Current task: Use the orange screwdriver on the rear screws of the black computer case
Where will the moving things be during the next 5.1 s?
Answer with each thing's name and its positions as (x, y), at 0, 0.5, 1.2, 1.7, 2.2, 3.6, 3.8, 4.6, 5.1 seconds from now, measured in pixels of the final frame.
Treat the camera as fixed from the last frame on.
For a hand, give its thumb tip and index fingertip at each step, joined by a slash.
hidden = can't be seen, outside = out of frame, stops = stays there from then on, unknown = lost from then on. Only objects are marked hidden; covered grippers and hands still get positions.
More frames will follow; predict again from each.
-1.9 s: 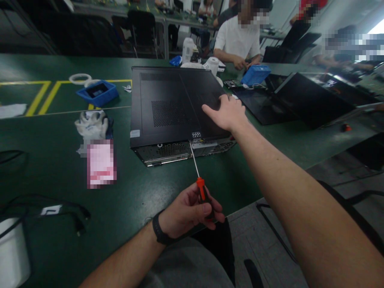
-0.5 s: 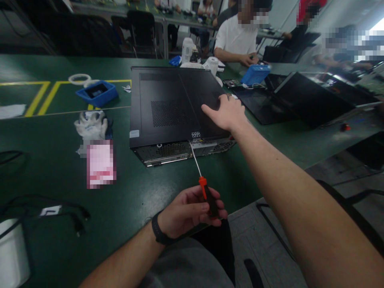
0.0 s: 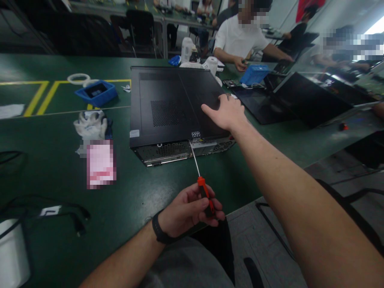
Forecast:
left hand: (209, 203)/(213, 195) (210, 208)/(208, 200) (208, 204)/(209, 196) (210, 210)/(209, 199) (208, 208)/(213, 198) (213, 204)/(219, 197) (213, 202)/(217, 197) stops

